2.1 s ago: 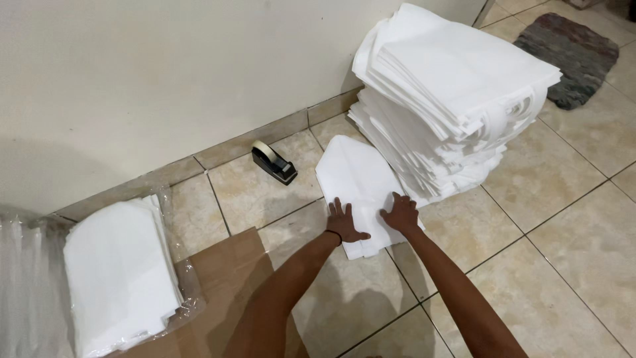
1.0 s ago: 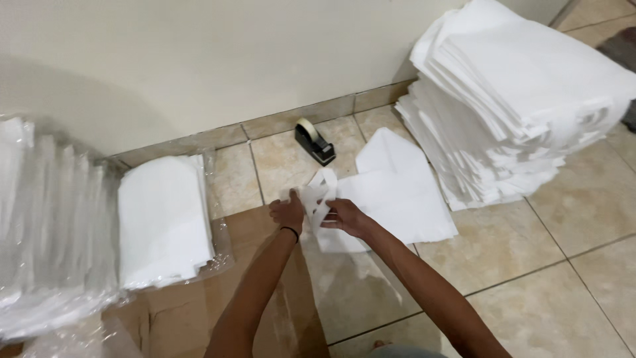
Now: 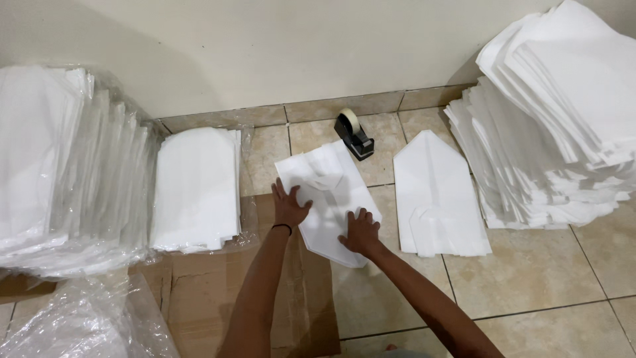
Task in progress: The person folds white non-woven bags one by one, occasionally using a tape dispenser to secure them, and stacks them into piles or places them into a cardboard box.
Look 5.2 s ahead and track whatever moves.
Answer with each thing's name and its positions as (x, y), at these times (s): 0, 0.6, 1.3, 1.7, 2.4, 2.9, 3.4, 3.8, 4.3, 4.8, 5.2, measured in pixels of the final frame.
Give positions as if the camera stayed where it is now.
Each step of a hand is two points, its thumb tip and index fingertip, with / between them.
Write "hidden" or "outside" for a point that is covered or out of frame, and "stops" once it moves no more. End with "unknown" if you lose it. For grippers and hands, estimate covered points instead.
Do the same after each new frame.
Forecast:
white non-woven bag: (436, 197) (436, 197) (436, 197) (436, 197) (436, 197) (436, 197) (436, 197) (436, 197) (443, 203) (384, 217) (347, 193)
black tape dispenser: (354, 136) (354, 136) (354, 136) (354, 136) (351, 133) (368, 130) stops
left hand: (311, 201)/(297, 187) (296, 203)/(301, 183) (307, 161)/(304, 138) (317, 160)/(302, 142) (317, 157)/(296, 141) (318, 153)/(298, 140) (320, 154)/(305, 140) (390, 211)/(386, 202) (400, 220)/(403, 217) (284, 187)/(295, 186) (307, 206)/(285, 202)
right hand: (340, 239)/(350, 216) (328, 246)/(325, 234) (337, 231)/(340, 231) (337, 228)/(339, 230) (352, 147)/(368, 128) (353, 138)/(375, 133) (362, 160)/(384, 148) (425, 221)/(447, 203) (439, 246)/(440, 244) (353, 166)/(347, 166) (329, 178)/(333, 169)

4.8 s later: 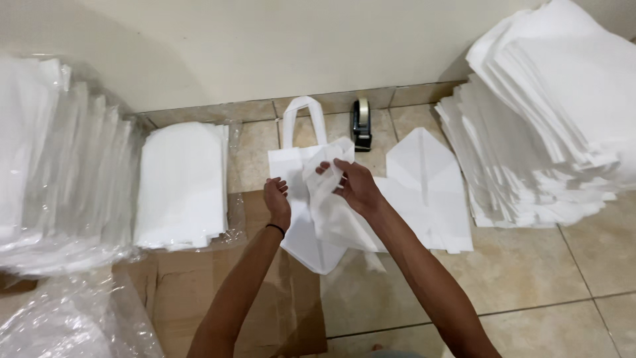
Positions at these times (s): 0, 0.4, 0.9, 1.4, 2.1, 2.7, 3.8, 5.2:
white non-woven bag: (363, 209) (331, 186) (315, 197) (310, 201) (318, 189) (318, 189) (318, 189) hidden
white non-woven bag: (429, 189) (429, 189) (429, 189) (429, 189) (429, 189) (427, 191) (369, 213) (312, 205)
left hand: (269, 180)/(281, 179) (292, 199)/(271, 195) (293, 199)/(284, 186) (282, 199)/(273, 190) (293, 192)/(289, 181) (413, 253)/(397, 220) (278, 198)/(296, 201) (282, 157)/(278, 155)
right hand: (335, 159)/(330, 159) (314, 171)/(319, 162) (352, 202)/(365, 194) (348, 212)/(356, 204) (370, 203)/(374, 195) (430, 241)/(448, 230) (315, 187)/(313, 194) (313, 133)/(319, 136)

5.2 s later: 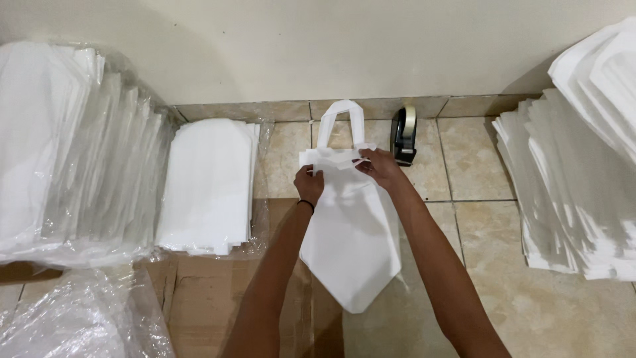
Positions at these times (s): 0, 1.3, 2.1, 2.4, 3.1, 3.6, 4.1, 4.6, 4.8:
white non-woven bag: hidden hidden hidden outside outside (625, 200) (484, 206) (475, 196) (476, 228)
left hand: (319, 171)/(314, 167) (308, 268)/(316, 222) (363, 247)/(354, 214) (479, 215)/(474, 199) (602, 207)/(634, 157) (483, 189)/(500, 188) (407, 153)/(413, 152) (406, 164)/(419, 164) (402, 160)/(417, 161)
right hand: (359, 149)/(364, 151) (395, 259)/(382, 223) (443, 249)/(450, 225) outside outside (550, 226)/(586, 208) (599, 241)/(606, 194) (555, 215)/(621, 179) (543, 209)/(544, 206)

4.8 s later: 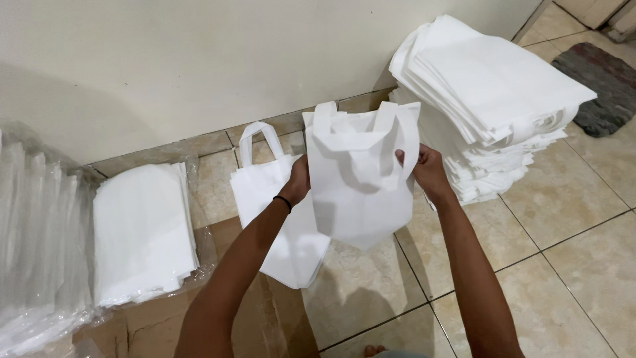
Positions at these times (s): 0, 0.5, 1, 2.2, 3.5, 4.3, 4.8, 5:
white non-woven bag: (360, 179) (320, 268) (293, 265) (280, 220) (290, 204) stops
bundle of white bags: (487, 80) (487, 80) (487, 80) (487, 80) (517, 48) (531, 58) (497, 75) (467, 90)
left hand: (299, 149)/(314, 149) (284, 242)/(271, 240) (258, 244)/(244, 243) (245, 205)/(243, 209) (484, 93)/(454, 110) (496, 99)/(472, 111) (452, 117)/(428, 127) (424, 133)/(401, 142)
right hand: (395, 151)/(398, 151) (344, 231)/(353, 224) (291, 164)/(300, 160) (273, 152)/(273, 151) (456, 143)/(480, 96) (487, 125)/(498, 106) (455, 130)/(462, 116) (428, 145)/(437, 131)

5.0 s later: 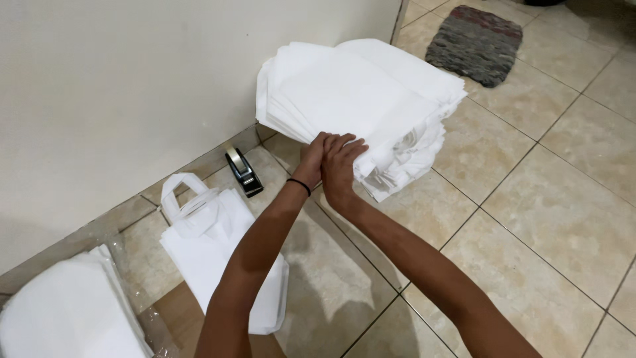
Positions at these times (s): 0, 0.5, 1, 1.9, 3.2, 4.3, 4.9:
bundle of white bags: (340, 101) (303, 182) (309, 178) (304, 181) (309, 176) stops
white non-woven bag: hidden (331, 141) (331, 141) (320, 141) (210, 254) (242, 280) (221, 262)
left hand: (333, 140)/(318, 152) (297, 205)/(280, 212) (296, 203)/(278, 210) (305, 219)/(281, 211) (189, 272)/(189, 262) (186, 269)/(183, 272) (167, 239)/(153, 243)
right hand: (337, 153)/(340, 138) (298, 225)/(303, 214) (295, 234)/(305, 212) (344, 163)/(345, 162) (172, 187)/(191, 172) (199, 201)/(209, 196) (205, 213)/(211, 205)

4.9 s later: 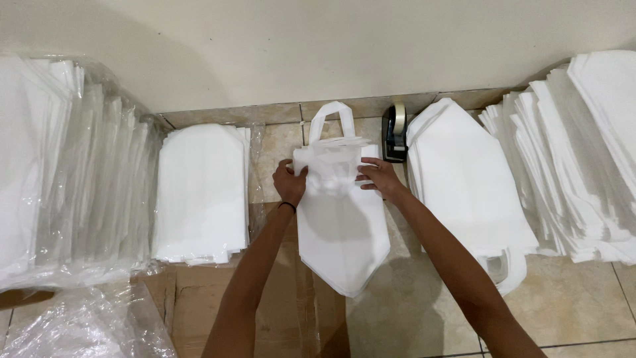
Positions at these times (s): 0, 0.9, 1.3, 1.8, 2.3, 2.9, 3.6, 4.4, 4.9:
white non-woven bag: hidden hidden hidden (474, 194) (473, 193) (406, 292) (356, 267) (348, 255) (343, 216)
left hand: (307, 168)/(293, 163) (301, 268)/(311, 226) (305, 268)/(311, 227) (313, 266)/(320, 233) (307, 263)/(321, 235) (369, 285)/(353, 226) (331, 279)/(331, 255) (318, 276)/(322, 266) (314, 222)/(309, 214)
right hand: (357, 168)/(361, 161) (388, 266)/(376, 220) (392, 265)/(384, 222) (424, 252)/(451, 216) (437, 259)/(437, 228) (397, 294)/(389, 278) (362, 188)/(360, 183) (351, 152)/(355, 152) (358, 154)/(362, 153)

